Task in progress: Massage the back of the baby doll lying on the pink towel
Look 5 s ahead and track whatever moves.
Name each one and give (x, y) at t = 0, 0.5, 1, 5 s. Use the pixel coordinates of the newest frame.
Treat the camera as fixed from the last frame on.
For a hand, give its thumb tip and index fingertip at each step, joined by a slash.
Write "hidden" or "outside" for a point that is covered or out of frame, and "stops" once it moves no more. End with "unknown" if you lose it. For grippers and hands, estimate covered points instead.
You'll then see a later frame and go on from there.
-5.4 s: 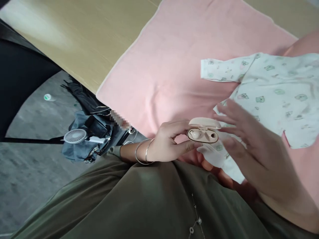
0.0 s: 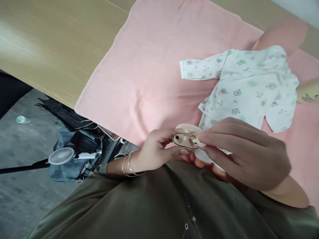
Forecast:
right hand: (208, 140)/(196, 150) (208, 142)/(196, 146) (208, 141)/(188, 141) (192, 131)/(179, 125)

